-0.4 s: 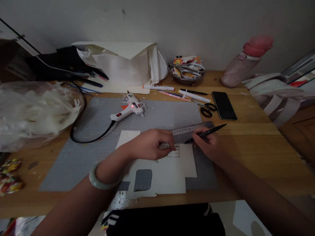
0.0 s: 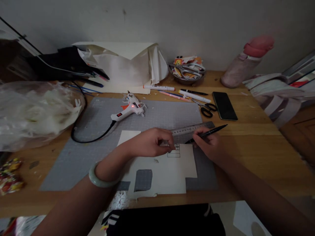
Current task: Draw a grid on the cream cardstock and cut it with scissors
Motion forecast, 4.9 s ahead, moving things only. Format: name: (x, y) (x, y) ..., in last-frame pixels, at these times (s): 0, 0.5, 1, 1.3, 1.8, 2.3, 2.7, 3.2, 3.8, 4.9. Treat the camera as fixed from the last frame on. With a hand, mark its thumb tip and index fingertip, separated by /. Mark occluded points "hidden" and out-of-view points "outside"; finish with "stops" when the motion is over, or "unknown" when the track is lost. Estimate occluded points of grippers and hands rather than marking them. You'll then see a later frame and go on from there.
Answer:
black pen: (206, 134) (206, 134) (206, 135) (207, 136) (191, 167) (191, 166) (192, 162) (195, 147) (194, 144) (187, 176)
right hand: (191, 136)/(193, 140) (192, 136)/(193, 140) (192, 137)/(193, 141) (193, 138)/(193, 142) (179, 161)/(176, 163) (179, 160)/(176, 162) (182, 158)/(178, 162) (182, 148)/(181, 151) (182, 147)/(180, 150) (176, 167)/(174, 166)

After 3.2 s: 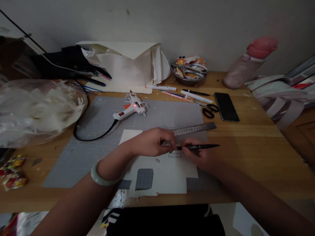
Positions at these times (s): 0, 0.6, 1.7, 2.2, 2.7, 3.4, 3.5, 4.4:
black pen: (196, 147) (196, 145) (188, 176) (189, 121) (168, 120) (164, 124) stops
right hand: (184, 148)/(182, 151) (184, 147)/(181, 149) (178, 166)/(175, 166) (178, 123)/(181, 128) (159, 129)/(161, 129) (162, 134)/(167, 139) (162, 136)/(166, 140) (159, 132)/(168, 137)

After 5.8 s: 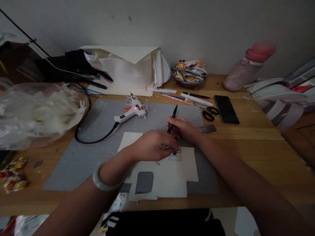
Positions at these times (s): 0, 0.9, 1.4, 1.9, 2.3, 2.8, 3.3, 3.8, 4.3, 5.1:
black pen: (172, 119) (171, 120) (169, 122) (166, 125) (165, 126) (167, 125) (166, 125) (176, 121) (191, 137) (192, 136)
right hand: (165, 119)/(167, 127) (164, 121)/(166, 128) (162, 129)/(168, 135) (161, 135)/(167, 140) (160, 137)/(166, 141) (162, 136)/(169, 140) (161, 136)/(170, 140) (169, 125)/(173, 132) (181, 137)/(182, 143) (182, 136)/(181, 142)

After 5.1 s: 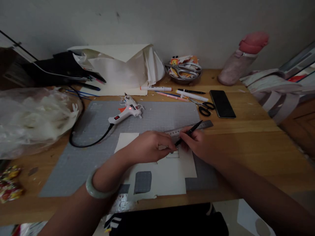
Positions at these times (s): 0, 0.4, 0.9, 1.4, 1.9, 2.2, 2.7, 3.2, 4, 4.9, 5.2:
black pen: (188, 133) (188, 133) (188, 133) (188, 133) (188, 133) (188, 133) (186, 133) (188, 133) (192, 135) (190, 177) (187, 176)
right hand: (179, 133)/(178, 139) (180, 132)/(180, 138) (180, 133)/(180, 138) (179, 132)/(181, 139) (180, 132)/(180, 137) (179, 133)/(180, 139) (178, 133)/(180, 140) (179, 133)/(181, 141) (183, 134)/(184, 140) (175, 171)/(177, 169) (173, 169)/(175, 166)

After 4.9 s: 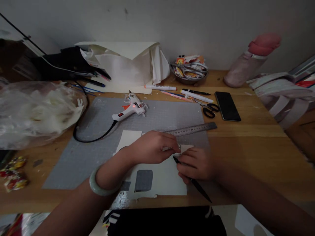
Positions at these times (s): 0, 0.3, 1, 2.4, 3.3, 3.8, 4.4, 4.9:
black pen: (192, 179) (189, 178) (194, 175) (201, 141) (204, 132) stops
right hand: (176, 172)/(179, 169) (175, 169)/(177, 167) (180, 164)/(180, 166) (190, 139)/(188, 147) (194, 131)/(192, 139) stops

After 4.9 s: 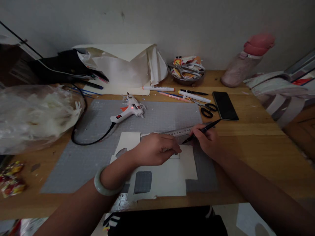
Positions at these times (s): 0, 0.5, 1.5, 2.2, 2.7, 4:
black pen: (201, 132) (201, 132) (223, 165) (196, 177) (193, 176) (200, 141)
right hand: (191, 130)/(191, 139) (191, 130)/(191, 140) (200, 174)/(192, 171) (182, 169)/(179, 168) (181, 166)/(179, 166) (188, 139)/(186, 149)

